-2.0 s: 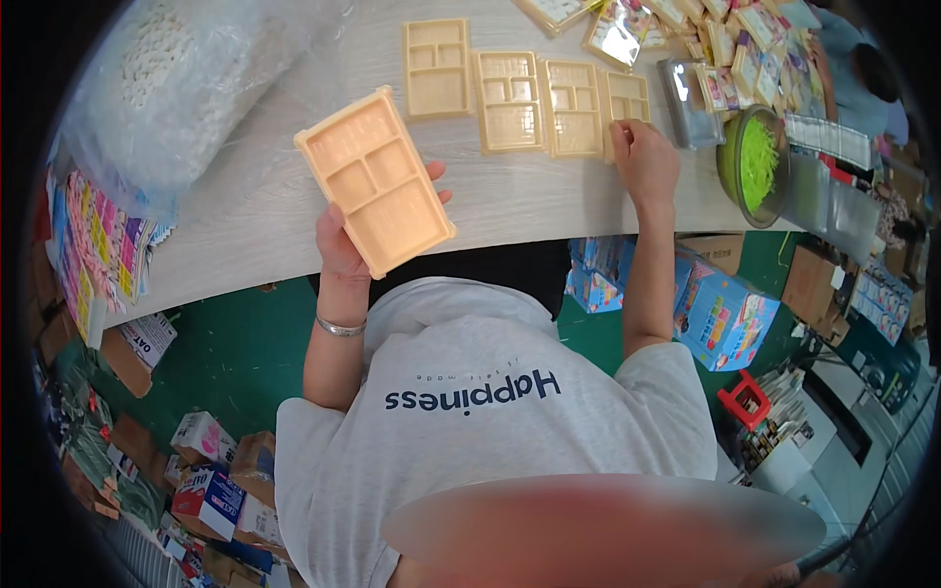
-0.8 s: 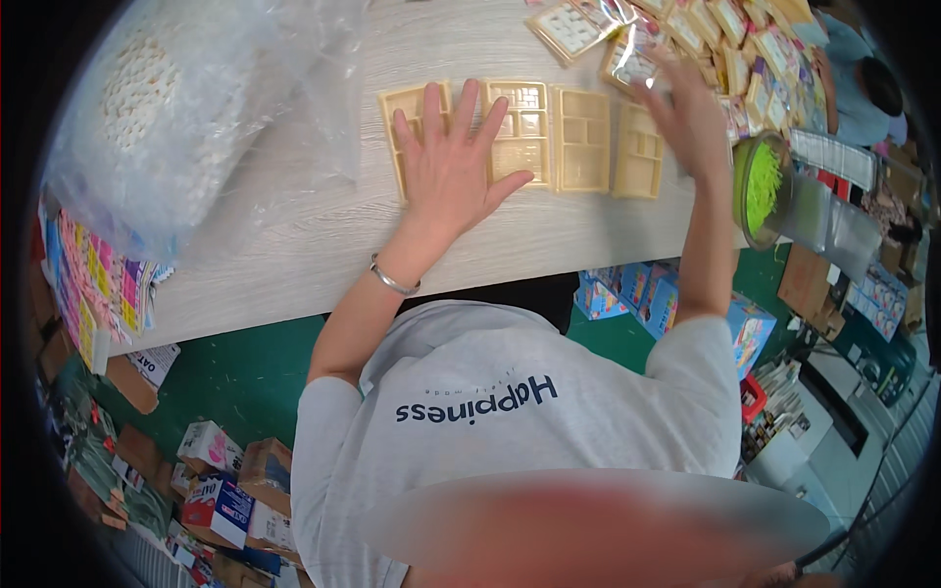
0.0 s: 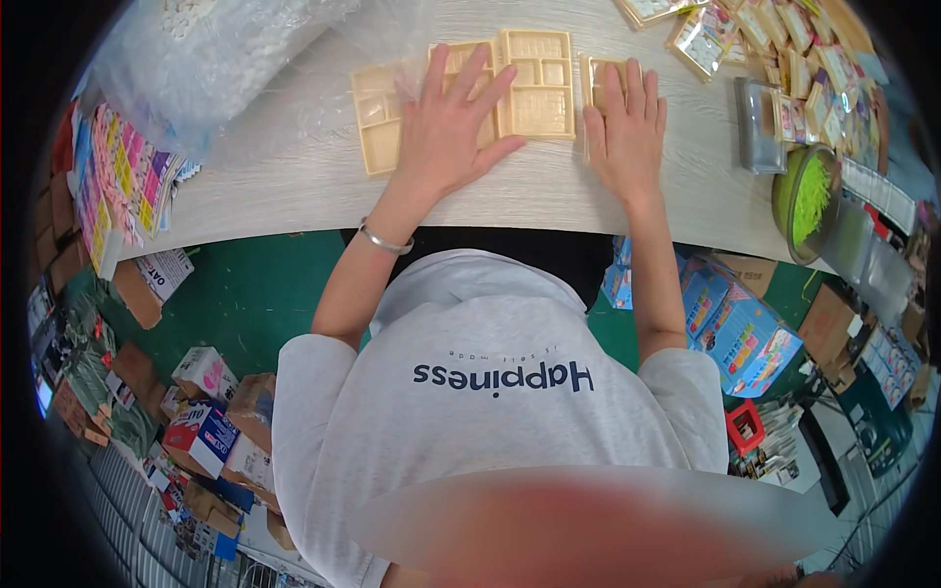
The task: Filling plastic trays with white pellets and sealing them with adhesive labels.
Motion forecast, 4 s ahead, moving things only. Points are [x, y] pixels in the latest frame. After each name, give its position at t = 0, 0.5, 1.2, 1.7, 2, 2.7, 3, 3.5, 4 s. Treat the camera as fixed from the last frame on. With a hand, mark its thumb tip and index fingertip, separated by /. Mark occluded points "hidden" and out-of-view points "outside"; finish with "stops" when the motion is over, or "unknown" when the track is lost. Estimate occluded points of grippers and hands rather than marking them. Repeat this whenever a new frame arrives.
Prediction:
beige compartment tray: [537, 84] [551, 93] [505, 99] stops
beige compartment tray: [609, 107] [620, 95] [584, 106] stops
clear bag of white pellets: [221, 44] [221, 44] [242, 67] [246, 48] [269, 38] [300, 23] [242, 36] [233, 30] [188, 138]
left hand: [513, 130]/[511, 70] [531, 161]/[525, 89] [212, 96]/[211, 94] [243, 44]/[207, 4] [212, 73]/[214, 70] [274, 77]/[253, 68] [267, 120]/[254, 117] [224, 107]/[251, 124] [419, 159]/[390, 102]
right hand: [583, 109]/[609, 67] [576, 108]/[591, 59] outside outside outside outside outside outside unknown

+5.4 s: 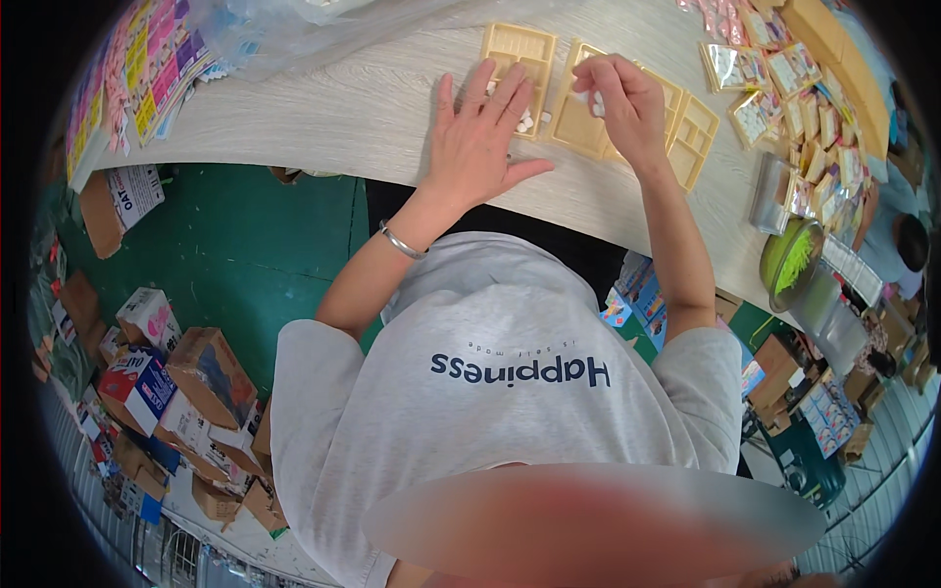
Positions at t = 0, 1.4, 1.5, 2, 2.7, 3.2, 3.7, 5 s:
beige compartment tray: [585, 100] [585, 100] [585, 100] [585, 100] [578, 86] [592, 89] [599, 92] [576, 70]
handful of white pellets: hidden hidden hidden hidden [684, 86] [660, 128] [654, 136] hidden
left hand: [547, 168]/[527, 81] [541, 145]/[530, 75] [542, 145]/[525, 75] [590, 170]/[599, 104] [622, 142]/[623, 106] [607, 129]/[606, 125] [582, 141]/[601, 111] [648, 206]/[669, 143]

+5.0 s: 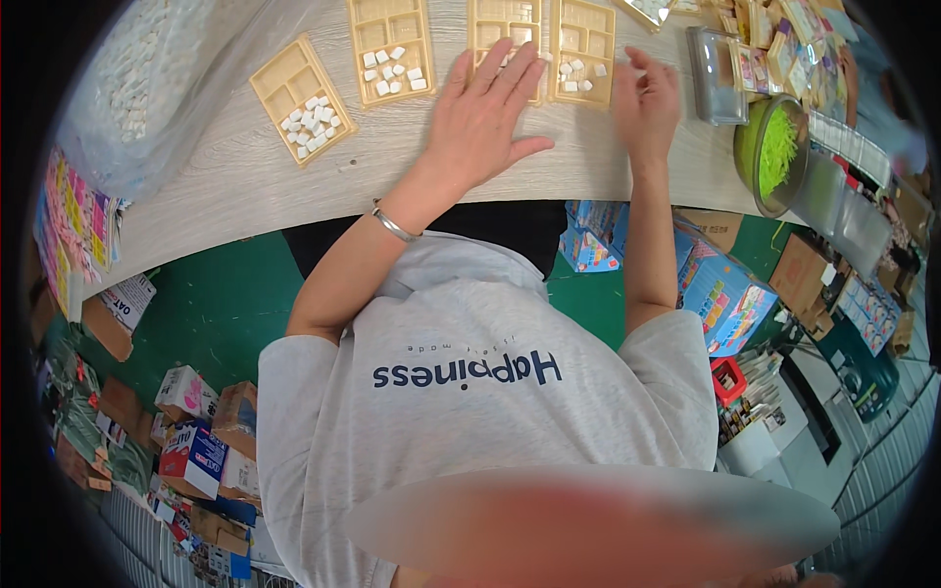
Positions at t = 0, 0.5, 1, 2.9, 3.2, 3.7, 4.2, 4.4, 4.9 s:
beige compartment tray: [391, 47] [391, 47] [391, 47] [391, 47] [390, 38] [378, 40] [363, 40] stops
beige compartment tray: [504, 44] [470, 48] [469, 50] [445, 49] stops
handful of white pellets: [391, 72] [391, 72] [391, 72] [391, 72] [383, 72] [381, 69] [365, 67] stops
left hand: [548, 144]/[540, 63] [531, 137]/[502, 54] [505, 137]/[472, 68] [371, 84]/[373, 62] [405, 100]/[390, 50] [436, 119]/[394, 52] [400, 100]/[331, 43] [403, 104]/[337, 47] [424, 111]/[393, 46]
right hand: [634, 66]/[630, 55] [578, 74]/[588, 55] [554, 65]/[553, 48] [416, 72]/[392, 49] [436, 66]/[402, 39] [437, 40]/[432, 18] [415, 44]/[407, 24] [393, 58]/[391, 41] [436, 80]/[427, 64]

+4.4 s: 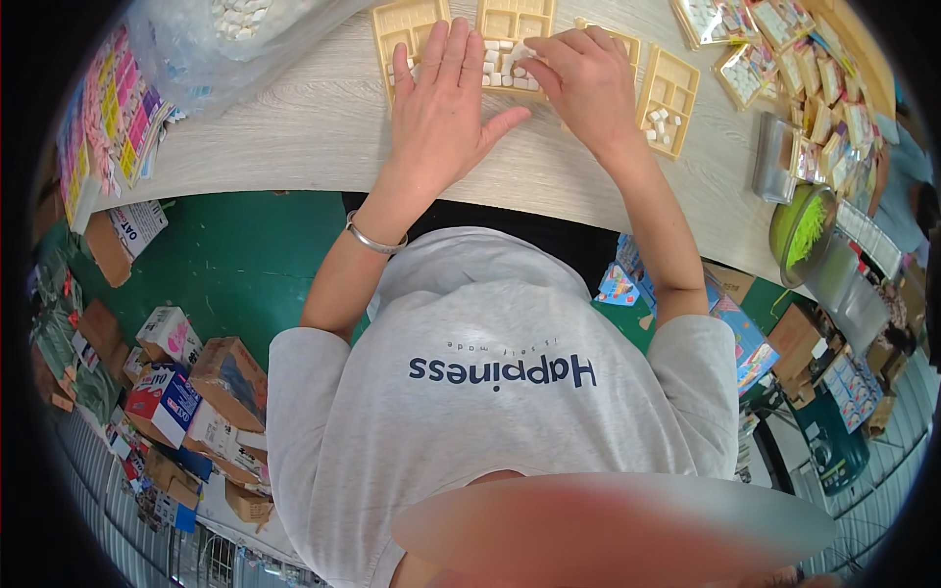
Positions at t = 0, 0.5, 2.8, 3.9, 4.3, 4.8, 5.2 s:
beige compartment tray: [668, 101] [668, 101] [668, 101] [668, 89] [649, 75] [652, 86] [652, 86]
left hand: [524, 109]/[479, 32] [536, 121]/[526, 51] [556, 211]/[565, 168] [636, 173]/[655, 115] [649, 184]/[647, 110] [592, 168]/[566, 67] [526, 116]/[501, 47]
right hand: [526, 63]/[530, 47] [555, 97]/[553, 79] outside [656, 140]/[661, 124] [680, 121]/[681, 101] unknown

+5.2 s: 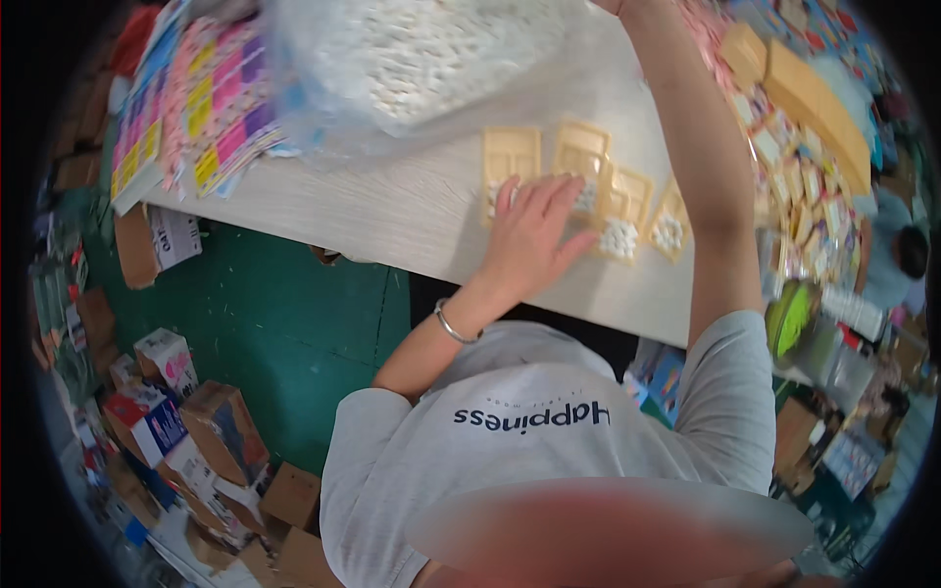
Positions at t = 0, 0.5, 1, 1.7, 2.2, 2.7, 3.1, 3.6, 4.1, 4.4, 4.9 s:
beige compartment tray: [622, 213] [622, 213] [622, 213] [622, 213] [622, 213] [629, 216] [649, 229] stops
beige compartment tray: [672, 220] [672, 220] [672, 220] [672, 220] [672, 220] [672, 220] [671, 195] [678, 210] stops
handful of white pellets: [617, 238] [617, 238] [617, 238] [617, 238] [617, 238] [611, 234] [625, 258] stops
small pink sachet: hidden hidden hidden hidden hidden hidden hidden hidden hidden [652, 85] [676, 100]
left hand: [586, 239]/[574, 183] [640, 239]/[651, 224] [651, 231]/[654, 220] [632, 246]/[628, 238] [605, 238]/[598, 229] [597, 255]/[603, 219] [533, 207]/[516, 154] [537, 190]/[540, 142] [577, 243]/[581, 183] [613, 208]/[618, 157] [650, 106]/[647, 98]
right hand: outside [661, 225]/[660, 207] [686, 232]/[686, 216] [658, 222]/[662, 216] [664, 225]/[666, 218] [618, 235]/[621, 229] [625, 209]/[636, 182] [561, 198]/[575, 144] [674, 71]/[678, 68] [662, 88]/[670, 88] [701, 106]/[695, 104]

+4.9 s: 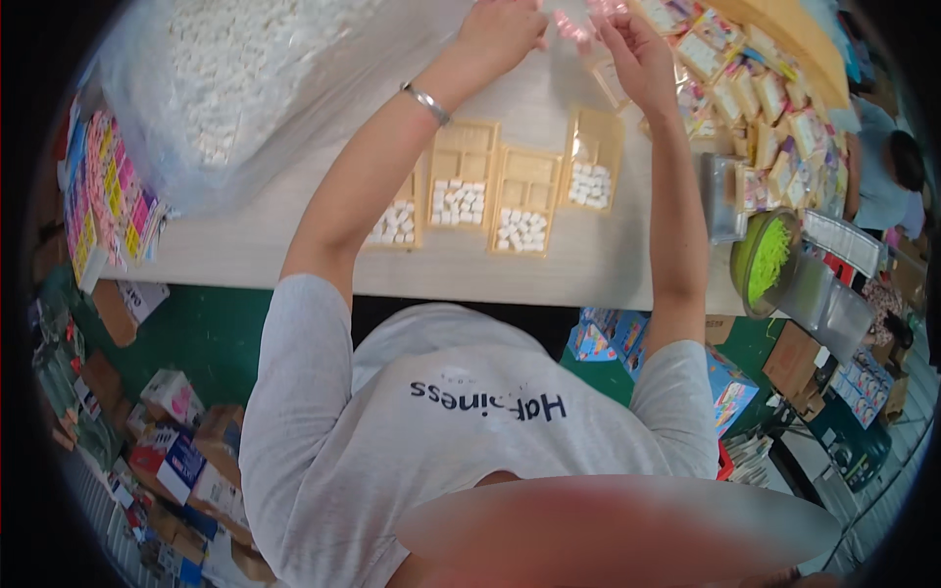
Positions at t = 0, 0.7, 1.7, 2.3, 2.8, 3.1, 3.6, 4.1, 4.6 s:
small pink sachet: [568, 28] [450, 146] stops
small pink sachet: hidden [566, 33] [528, 161] [528, 161] [528, 161] [528, 161] [528, 161] hidden hidden
bunch of small green sticks: hidden hidden hidden hidden [758, 240] [778, 265] [617, 201] [517, 173] hidden
left hand: [533, 43]/[529, 35] [405, 177]/[402, 156] [520, 216]/[504, 133] [538, 225]/[537, 155] [535, 228]/[539, 156] [556, 222]/[568, 154] [615, 163]/[645, 159] [481, 125]/[525, 118] [475, 151]/[531, 154]
right hand: [596, 29]/[591, 27] [555, 43]/[571, 43] [572, 27]/[590, 32] [642, 141]/[638, 132] [752, 238]/[760, 239] [778, 252]/[776, 253] [632, 216]/[634, 195] [577, 202]/[576, 188] [551, 182]/[540, 166]

